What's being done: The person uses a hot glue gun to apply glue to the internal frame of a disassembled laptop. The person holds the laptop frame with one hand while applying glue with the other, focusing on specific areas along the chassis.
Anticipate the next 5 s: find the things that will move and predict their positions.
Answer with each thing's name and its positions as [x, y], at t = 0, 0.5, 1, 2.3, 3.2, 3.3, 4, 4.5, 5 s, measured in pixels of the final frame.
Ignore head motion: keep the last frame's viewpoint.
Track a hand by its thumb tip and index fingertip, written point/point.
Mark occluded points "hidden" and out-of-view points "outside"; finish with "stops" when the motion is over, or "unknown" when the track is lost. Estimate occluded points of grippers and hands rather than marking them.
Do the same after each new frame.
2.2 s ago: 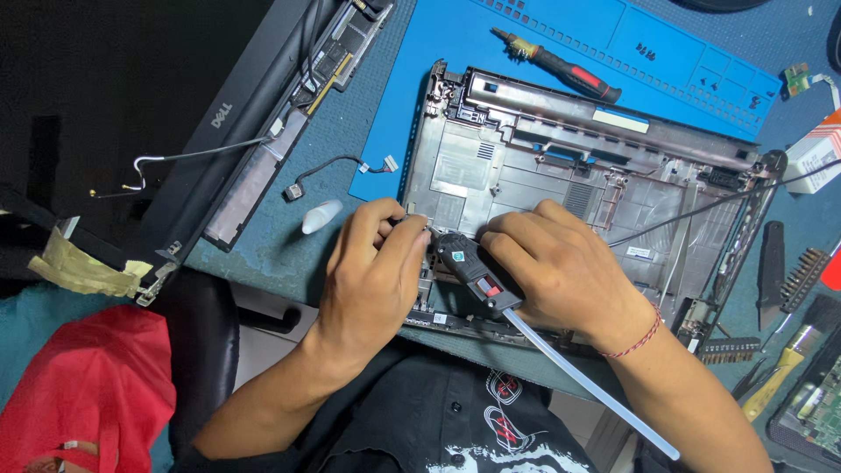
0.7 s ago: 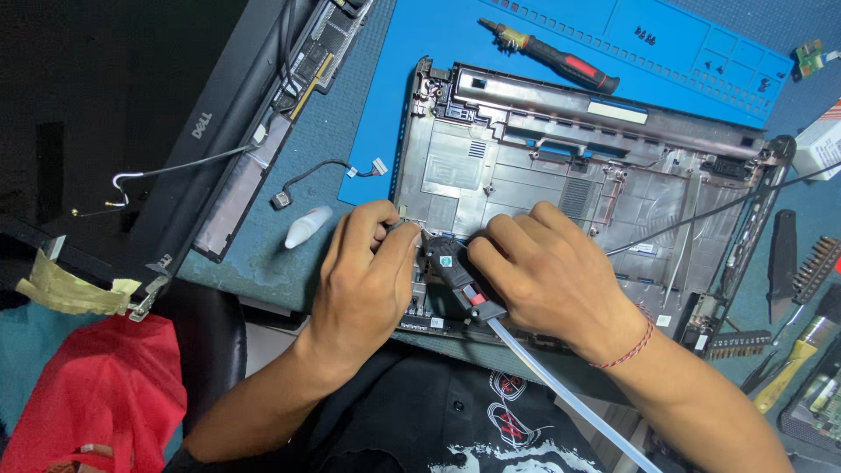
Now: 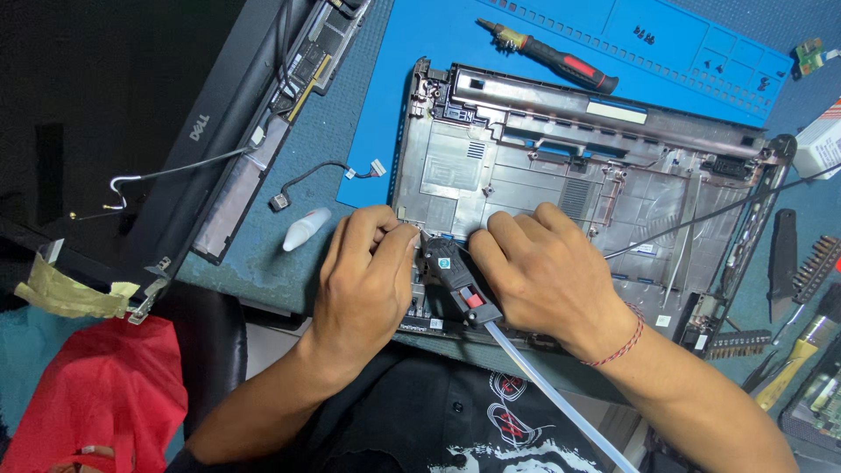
black hot glue gun with glue stick: [463, 282] [462, 282] [462, 281] [512, 206] [484, 195] [482, 194] [476, 192] [475, 187] [473, 186]
right hand: [499, 245]/[496, 255] [500, 244]/[497, 254] [502, 246]/[499, 257] [520, 231]/[530, 199] [489, 216]/[515, 139] [488, 215]/[515, 138] [482, 216]/[503, 138] [482, 216]/[494, 144] [482, 212]/[494, 144]

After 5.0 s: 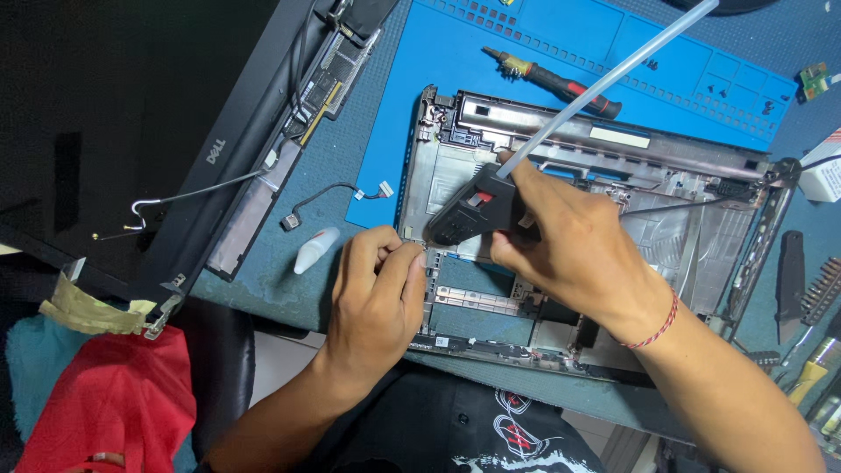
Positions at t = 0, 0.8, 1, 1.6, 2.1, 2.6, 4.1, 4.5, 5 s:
black hot glue gun with glue stick: [477, 208] [472, 206] [473, 207] [474, 207] [472, 207] [485, 209] [516, 260] [475, 195] [448, 186]
left hand: [415, 254]/[418, 250] [413, 254]/[417, 250] [415, 254]/[418, 250] [416, 255]/[419, 250] [415, 256]/[420, 250] [414, 256]/[419, 250] [443, 324]/[419, 269] [470, 341]/[417, 264] [456, 327]/[421, 258]
right hand: [486, 233]/[498, 168] [486, 232]/[493, 166] [488, 230]/[494, 163] [492, 229]/[496, 166] [480, 231]/[493, 169] [497, 230]/[507, 170] [515, 283]/[534, 228] [487, 224]/[493, 137] [459, 209]/[453, 125]

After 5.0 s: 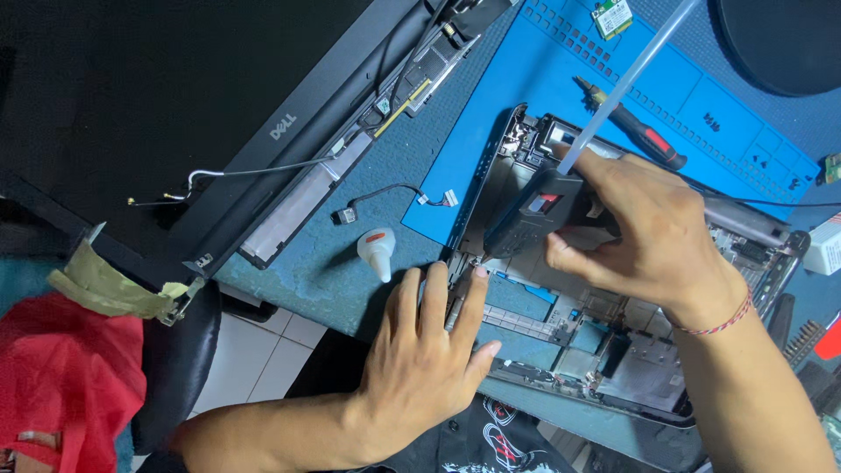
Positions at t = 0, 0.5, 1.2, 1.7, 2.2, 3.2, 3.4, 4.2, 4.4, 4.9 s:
black hot glue gun with glue stick: [535, 212] [536, 212] [556, 226] [545, 223] [538, 223] stops
left hand: [496, 347]/[480, 275] [499, 342]/[478, 272] [519, 348]/[504, 279] [517, 342]/[506, 278] [527, 350]/[505, 274] [521, 349]/[503, 276] stops
right hand: [540, 235]/[556, 152] [546, 229]/[571, 164] [562, 235]/[578, 172] [559, 233]/[568, 169] [554, 233]/[560, 172] [566, 228]/[559, 165] [568, 227]/[556, 164] [565, 226]/[555, 168] [570, 224]/[560, 173] [561, 225]/[560, 175]

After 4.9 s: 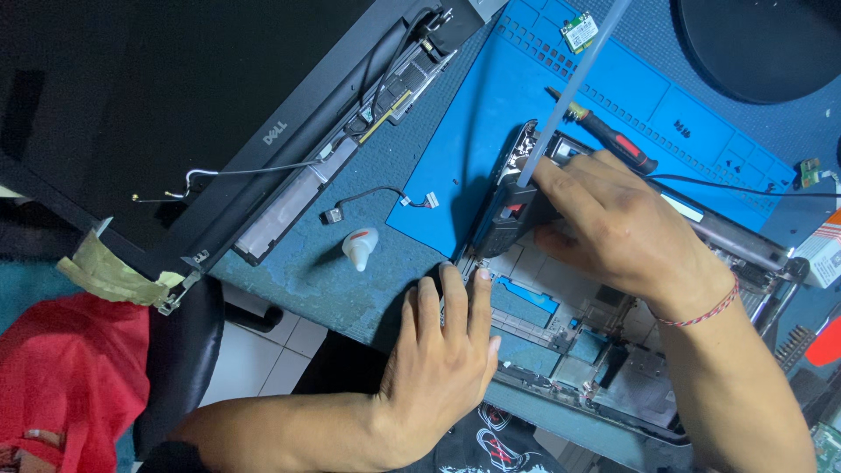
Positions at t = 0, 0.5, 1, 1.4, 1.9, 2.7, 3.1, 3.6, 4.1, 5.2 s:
black hot glue gun with glue stick: [509, 215] [509, 219] [505, 222] [509, 219] [513, 219] [556, 227] [579, 233] [583, 232] [579, 232] [560, 241]
left hand: [499, 342]/[482, 272] [498, 343]/[482, 272] [500, 342]/[482, 271] [500, 341]/[482, 271] [499, 341]/[483, 271] [500, 342]/[485, 270] [501, 321]/[485, 281] [499, 272]/[497, 270] stops
right hand: [536, 221]/[530, 173] [536, 218]/[521, 166] [533, 223]/[519, 171] [534, 222]/[520, 167] [534, 223]/[533, 180] [560, 236]/[588, 177] [588, 256]/[627, 195] [583, 258]/[629, 195] [577, 256]/[628, 197] [568, 264]/[609, 203]

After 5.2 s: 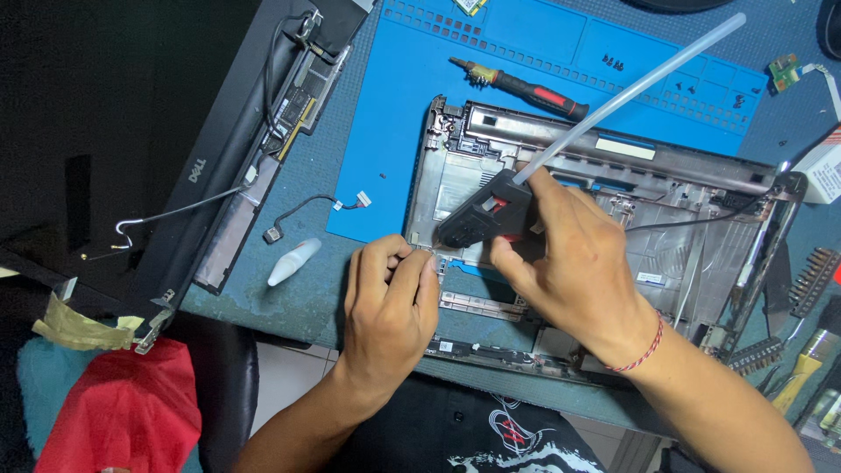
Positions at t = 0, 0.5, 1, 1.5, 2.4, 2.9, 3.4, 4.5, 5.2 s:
black hot glue gun with glue stick: [486, 213] [482, 218] [482, 219] [482, 221] [486, 223] [491, 227] [489, 228] [490, 232] [533, 287]
left hand: [426, 259]/[428, 256] [427, 261]/[428, 255] [428, 262]/[429, 255] [426, 261]/[431, 255] [423, 262]/[430, 257] [424, 263]/[429, 256] [424, 262]/[429, 256] [422, 268]/[427, 256] [418, 263]/[416, 237]
right hand: [503, 234]/[523, 164] [497, 235]/[516, 175] [497, 238]/[519, 177] [500, 239]/[519, 182] [500, 249]/[531, 189] [504, 251]/[534, 191] [502, 252]/[532, 198] [502, 254]/[533, 196] [525, 297]/[578, 289]

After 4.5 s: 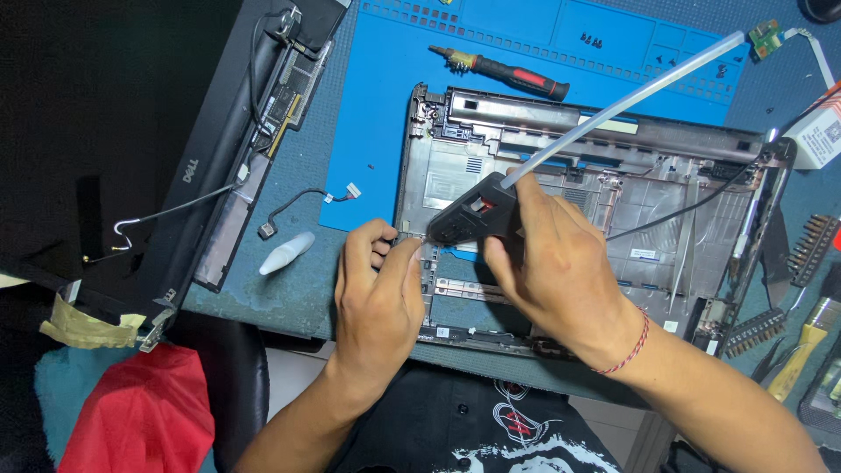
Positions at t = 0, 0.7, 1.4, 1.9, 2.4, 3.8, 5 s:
black hot glue gun with glue stick: [476, 213] [520, 264] [464, 304] [456, 294] [457, 293] [477, 285] [469, 286]
left hand: [411, 253]/[417, 241] [408, 248]/[404, 223] [416, 240]/[399, 220] [416, 237]/[399, 219] [417, 237]/[399, 213] [414, 239]/[392, 205] [414, 236]/[393, 206]
right hand: [490, 234]/[515, 174] [514, 275]/[564, 262] [493, 283]/[469, 274] [512, 274]/[460, 265] [489, 270]/[461, 260] [507, 286]/[490, 267] [506, 273]/[483, 263]

